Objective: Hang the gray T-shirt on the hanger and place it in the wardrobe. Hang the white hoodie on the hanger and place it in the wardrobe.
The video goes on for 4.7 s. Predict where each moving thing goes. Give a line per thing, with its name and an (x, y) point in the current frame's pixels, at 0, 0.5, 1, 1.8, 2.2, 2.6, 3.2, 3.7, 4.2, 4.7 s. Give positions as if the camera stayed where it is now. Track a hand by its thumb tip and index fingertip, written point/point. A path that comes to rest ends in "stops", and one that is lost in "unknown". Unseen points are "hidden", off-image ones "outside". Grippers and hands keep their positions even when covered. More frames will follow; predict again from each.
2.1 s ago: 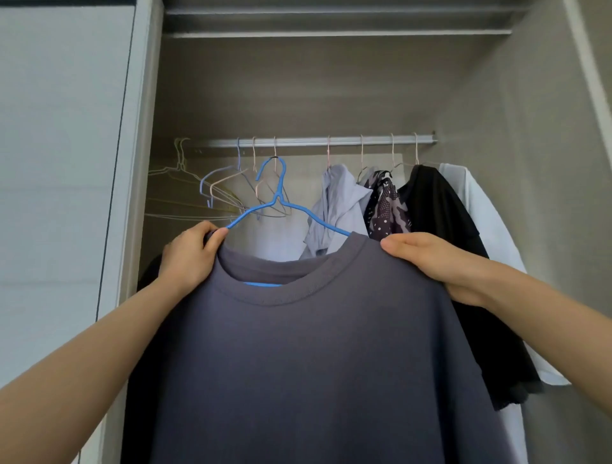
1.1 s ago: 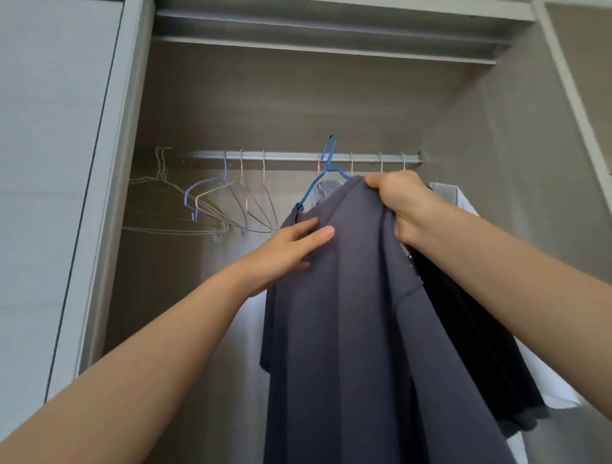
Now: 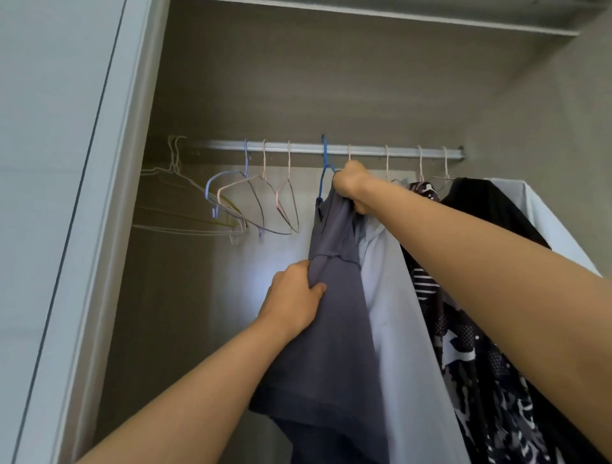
gray T-shirt: (330, 344) (338, 369) (370, 407) (435, 427) (435, 427) hidden hidden hidden hidden hidden
left hand: (321, 279)/(318, 274) (322, 318)/(317, 317) (323, 388)/(312, 377) unknown
right hand: (341, 181)/(337, 182) (331, 232)/(331, 199) (347, 315)/(345, 268) outside unknown

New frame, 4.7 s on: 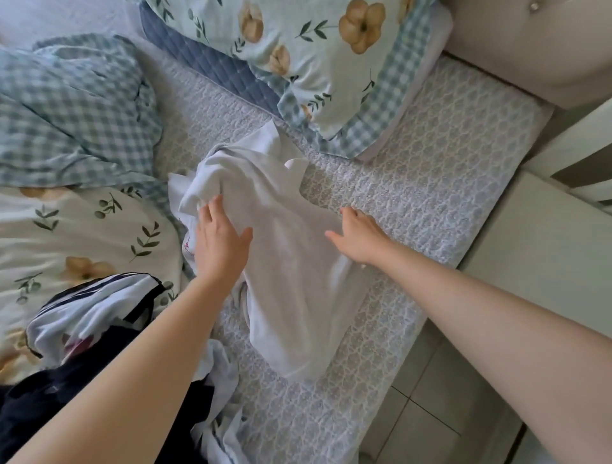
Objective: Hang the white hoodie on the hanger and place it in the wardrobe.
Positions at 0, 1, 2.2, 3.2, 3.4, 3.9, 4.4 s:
white top with red lettering: (277, 254) (279, 260) (337, 313) outside hidden hidden hidden
left hand: (248, 226)/(216, 194) (299, 335)/(310, 321) (346, 263)/(334, 267) unknown
right hand: (327, 230)/(345, 209) (307, 224)/(327, 183) (448, 350)/(446, 345) outside unknown

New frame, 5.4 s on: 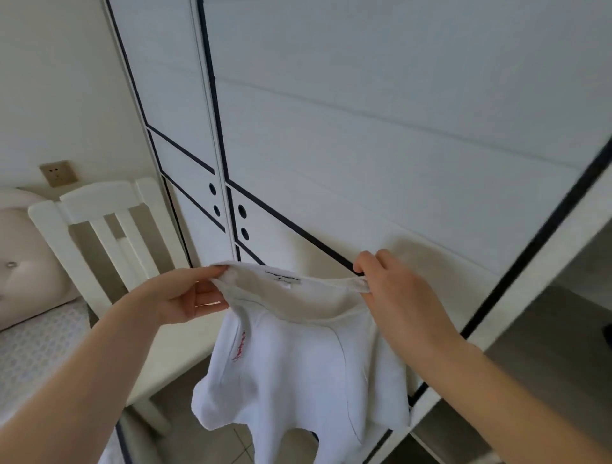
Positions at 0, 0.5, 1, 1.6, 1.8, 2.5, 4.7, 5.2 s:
white top with red lettering: (301, 364) outside outside outside hidden outside outside outside
left hand: (226, 275)/(233, 281) (361, 309)/(363, 315) outside unknown
right hand: (372, 291)/(357, 272) outside outside unknown

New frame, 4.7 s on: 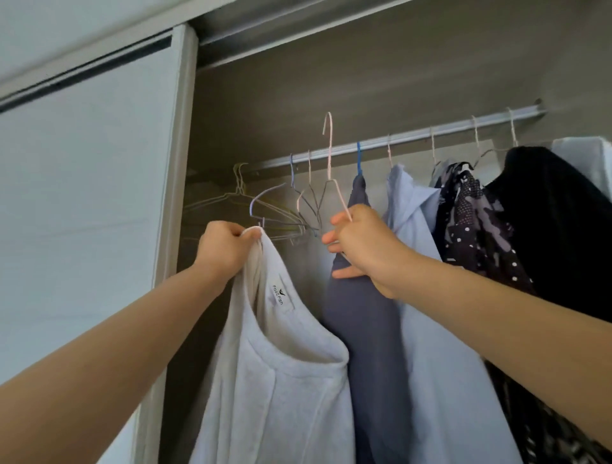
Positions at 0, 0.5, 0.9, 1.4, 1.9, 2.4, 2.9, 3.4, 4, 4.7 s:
white top with red lettering: (277, 392) outside outside outside outside outside outside outside outside outside
pink wire hanger: (330, 180) (466, 206) (608, 256) (469, 325) (364, 322) (338, 289) (319, 278) (310, 292) (447, 293) (438, 237)
left hand: (258, 226)/(256, 236) (281, 260)/(267, 270) (285, 293)/(260, 301) (283, 311)/(270, 325) (337, 290)/(332, 306) (336, 270)/(328, 307) (319, 261)/(335, 294) (312, 276)/(317, 303) (435, 269)/(416, 301) (322, 265)/(316, 289)
right hand: (337, 227)/(325, 221) (506, 285)/(501, 301) outside (570, 407)/(546, 420) (478, 404)/(476, 437) (544, 356)/(467, 396) outside outside (506, 320)/(499, 335) (553, 292)/(542, 254)

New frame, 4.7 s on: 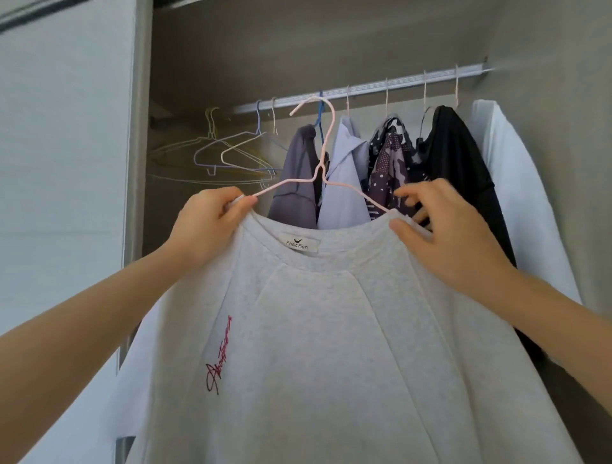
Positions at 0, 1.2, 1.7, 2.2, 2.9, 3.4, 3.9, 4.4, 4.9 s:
white top with red lettering: (320, 344) (319, 337) (302, 323) (306, 282) (234, 269) (234, 254) (259, 237) (261, 248) (246, 256)
pink wire hanger: (320, 176) (326, 175) (293, 160) (265, 117) (249, 87) (273, 105) (287, 111) (288, 136) (287, 131)
left hand: (250, 197)/(249, 216) (224, 219)/(236, 197) (213, 207)/(217, 189) (230, 174)/(236, 170) (163, 123)/(208, 125) (231, 187)/(235, 171) (249, 180)/(253, 175) (251, 194)/(255, 191) (233, 219)/(229, 186)
right hand: (393, 217)/(395, 192) (419, 223)/(395, 202) (379, 197)/(376, 210) (311, 133)/(284, 144) (221, 112)/(233, 103) (241, 129)/(257, 120) (255, 132)/(273, 124) (263, 149)/(272, 147) (240, 157)/(262, 145)

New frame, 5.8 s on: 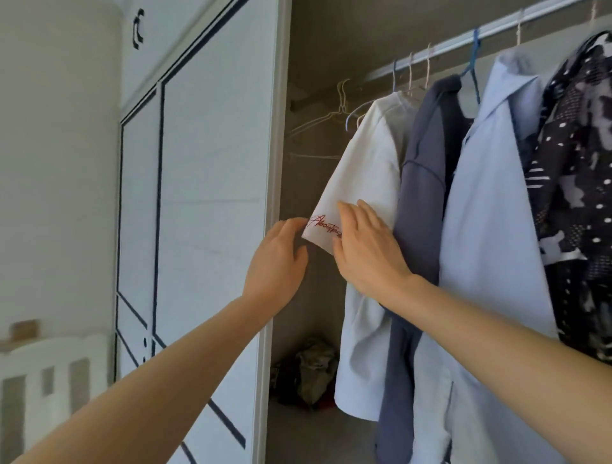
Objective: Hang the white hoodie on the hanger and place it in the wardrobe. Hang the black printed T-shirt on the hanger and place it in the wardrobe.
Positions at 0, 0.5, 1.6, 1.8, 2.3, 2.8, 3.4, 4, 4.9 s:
left hand: (305, 241)/(307, 220) (213, 394)/(220, 362) unknown
right hand: (334, 240)/(344, 203) (266, 402)/(272, 351) outside outside outside outside unknown

